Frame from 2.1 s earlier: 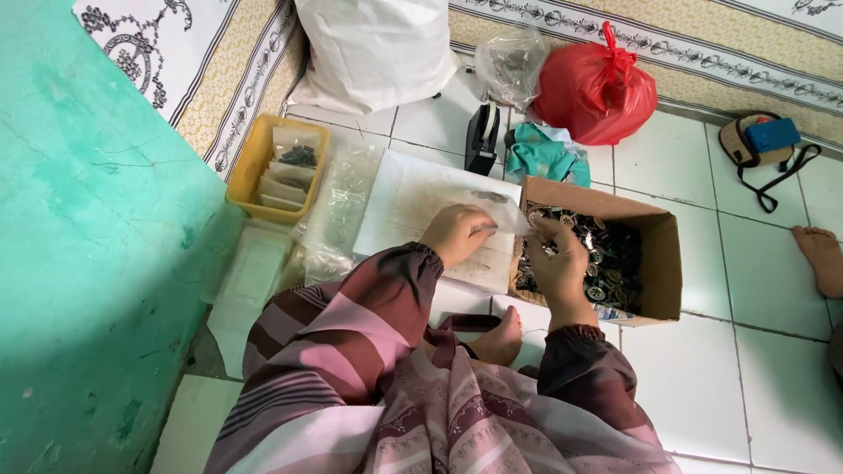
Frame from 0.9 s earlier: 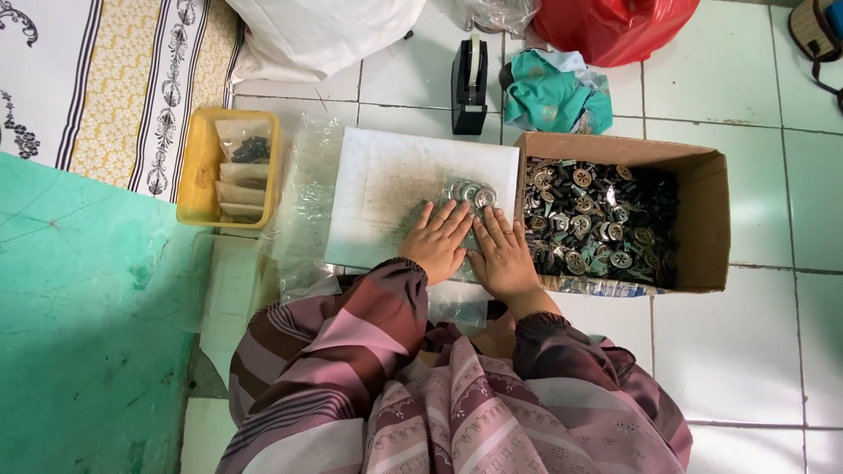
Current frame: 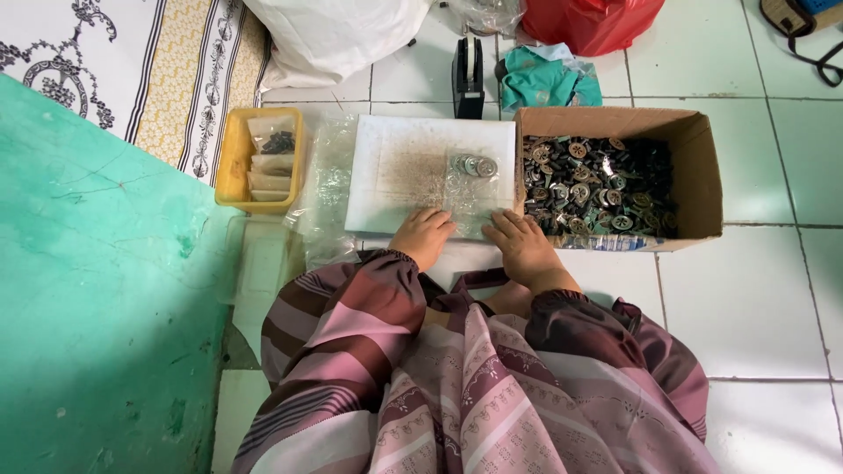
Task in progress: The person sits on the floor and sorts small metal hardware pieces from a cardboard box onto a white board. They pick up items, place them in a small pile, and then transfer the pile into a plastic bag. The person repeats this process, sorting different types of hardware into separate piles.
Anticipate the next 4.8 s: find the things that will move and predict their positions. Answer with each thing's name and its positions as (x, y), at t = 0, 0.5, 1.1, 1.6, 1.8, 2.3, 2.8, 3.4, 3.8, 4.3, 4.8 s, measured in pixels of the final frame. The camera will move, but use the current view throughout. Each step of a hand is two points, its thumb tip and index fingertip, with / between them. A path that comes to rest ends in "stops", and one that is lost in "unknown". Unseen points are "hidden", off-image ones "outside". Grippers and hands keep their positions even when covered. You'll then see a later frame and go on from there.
clear plastic bag of metal discs: (472, 184) (475, 194) (471, 195) (473, 189) (473, 190) (474, 196) (473, 203) (474, 203) (474, 205) (473, 206) (474, 216)
left hand: (446, 233)/(450, 223) (432, 248)/(451, 235) (448, 235)/(445, 233) (446, 217)/(437, 214) (462, 231)/(459, 221) (460, 235)/(457, 234) (459, 250)/(457, 244) (451, 228)/(449, 227) (452, 226)/(452, 220) (457, 235)/(457, 232) (454, 224)/(455, 212)
right hand: (504, 245)/(486, 228) (485, 250)/(484, 242) (488, 241)/(489, 233) (492, 229)/(504, 220) (490, 228)/(501, 222) (492, 230)/(494, 224) (489, 248)/(489, 243) (490, 233)/(489, 226) (489, 232)/(500, 224) (479, 243)/(490, 230) (492, 226)/(493, 216)

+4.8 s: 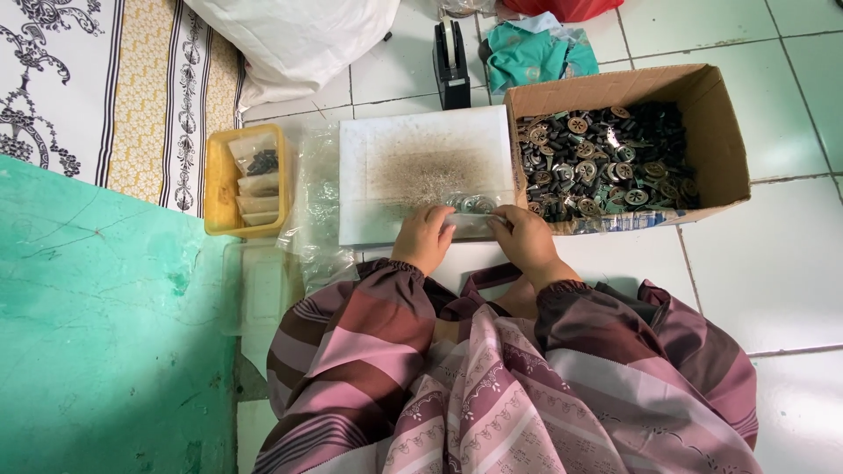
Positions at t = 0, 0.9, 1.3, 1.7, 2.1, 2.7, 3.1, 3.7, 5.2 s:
clear plastic bag of metal discs: (472, 213) (472, 212) (466, 207) (462, 194) (454, 190) (436, 173) (439, 176) (439, 181) (456, 195)
strip of clear tape: hidden hidden hidden hidden hidden (450, 80) (449, 80) (456, 87) (474, 196)
left hand: (451, 224)/(451, 211) (466, 262)/(469, 223) (459, 249)/(461, 215) (452, 231)/(452, 206) (448, 207)/(444, 211) (429, 190)/(436, 187) (428, 195)/(437, 190) (429, 202)/(435, 203) (439, 202)/(451, 193)
right hand: (493, 222)/(493, 210) (479, 243)/(478, 210) (482, 228)/(470, 203) (484, 219)/(473, 200) (483, 98)/(483, 91) (454, 66)/(459, 70) (454, 83)/(454, 80) (455, 108)/(465, 92) (477, 202)/(485, 199)

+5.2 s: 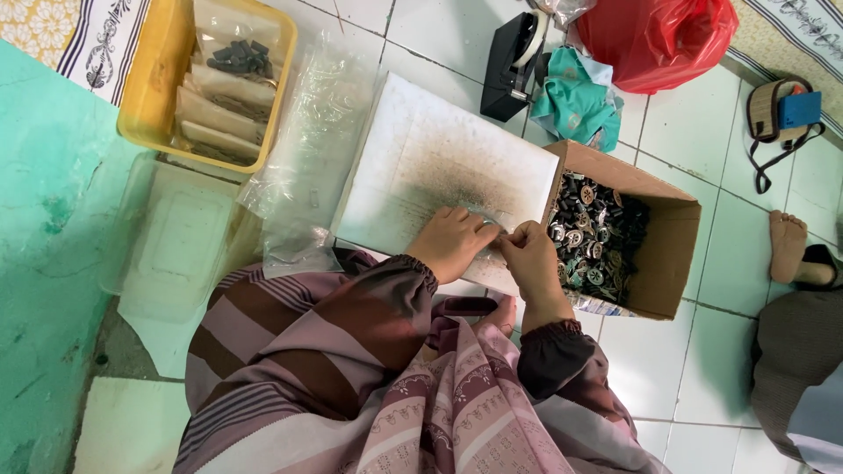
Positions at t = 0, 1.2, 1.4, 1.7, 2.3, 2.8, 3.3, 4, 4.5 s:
clear plastic bag of metal discs: (490, 230) (501, 244) (501, 238) (495, 232) (389, 201) (238, 64) (246, 79) (253, 85) (253, 85)
left hand: (477, 235)/(492, 230) (482, 254)/(486, 238) (478, 260)/(486, 239) (481, 248)/(485, 238) (364, 195)/(369, 189) (204, 47)/(194, 20) (241, 88)/(232, 61) (422, 301)/(425, 269) (557, 297)/(566, 285)
right hand: (503, 244)/(513, 245) (504, 262)/(517, 240) (483, 267)/(502, 231) (493, 258)/(504, 233) (405, 202)/(402, 195) (271, 75)/(280, 59) (258, 79)/(269, 76) (419, 279)/(427, 272) (534, 284)/(538, 280)

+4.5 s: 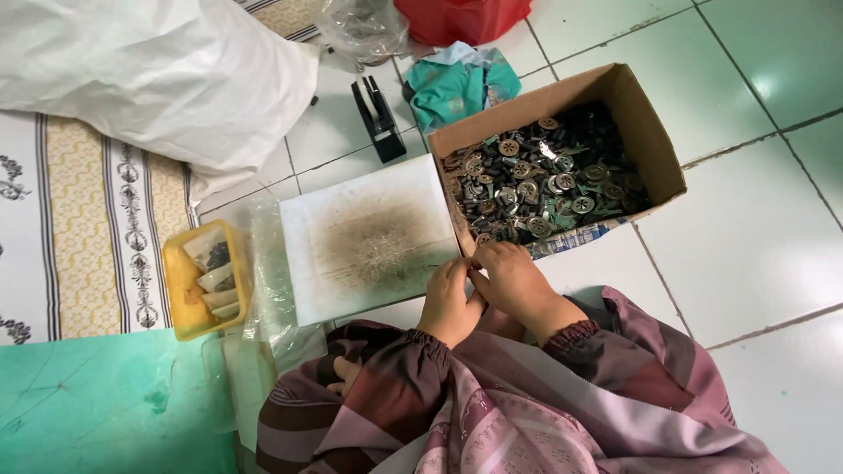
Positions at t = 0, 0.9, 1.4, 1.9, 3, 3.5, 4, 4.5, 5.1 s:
left hand: (474, 279)/(478, 263) (517, 277)/(515, 248) (517, 276)/(511, 242) (516, 282)/(512, 243) (517, 282)/(512, 245) (518, 283)/(512, 246) (511, 272)/(510, 243) (521, 282)/(511, 244) (512, 268)/(507, 248)
right hand: (473, 275)/(477, 269) (506, 225)/(494, 199) (544, 202)/(531, 201) (527, 220)/(521, 222) (509, 227)/(508, 218) (558, 201)/(561, 183) (528, 219)/(530, 211) (524, 206)/(530, 197) (524, 219)/(531, 215)

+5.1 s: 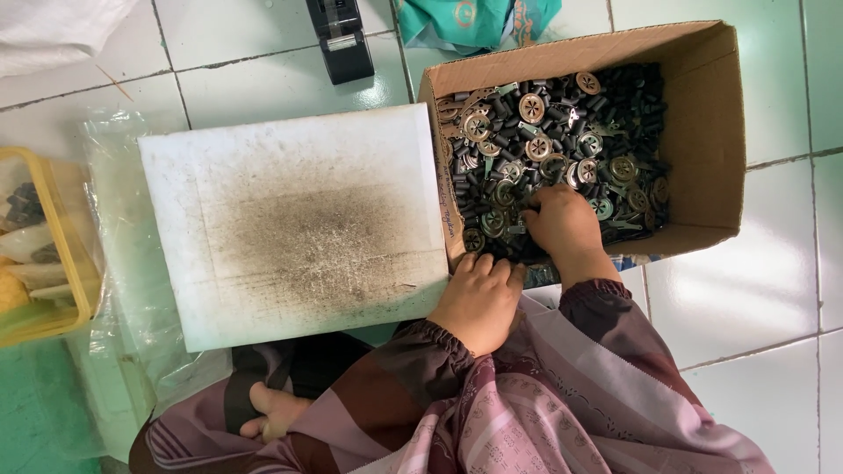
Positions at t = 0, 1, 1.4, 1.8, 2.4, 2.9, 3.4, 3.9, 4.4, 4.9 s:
left hand: (519, 303)/(517, 272) (474, 230)/(490, 237) (482, 234)/(494, 237) (464, 228)/(493, 223) (456, 224)/(492, 216) (466, 229)/(493, 225) stops
right hand: (528, 215)/(535, 208) (535, 220)/(534, 214) (537, 212)/(540, 211) (529, 216)/(531, 204) (545, 215)/(541, 207) (542, 221)/(558, 206) (535, 219)/(551, 207) (537, 217)/(548, 206) (543, 214)/(547, 206) (541, 214)/(544, 213)

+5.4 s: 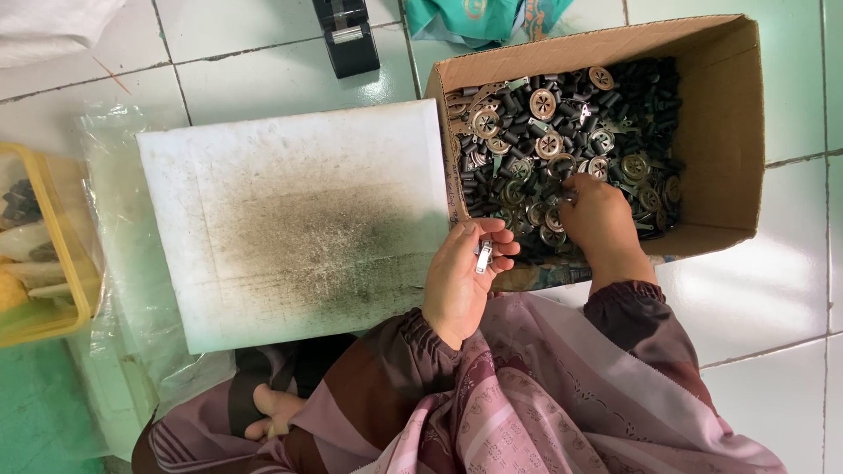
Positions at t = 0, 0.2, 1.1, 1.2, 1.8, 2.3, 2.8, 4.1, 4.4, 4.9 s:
right hand: (567, 206)/(567, 191) (565, 205)/(558, 198) (543, 202)/(549, 202) (542, 203)/(551, 200) (543, 205)/(548, 207) (542, 196)/(550, 201) (550, 205)/(544, 204) (599, 196)/(594, 180) (563, 212)/(558, 203) (551, 203)/(542, 190)

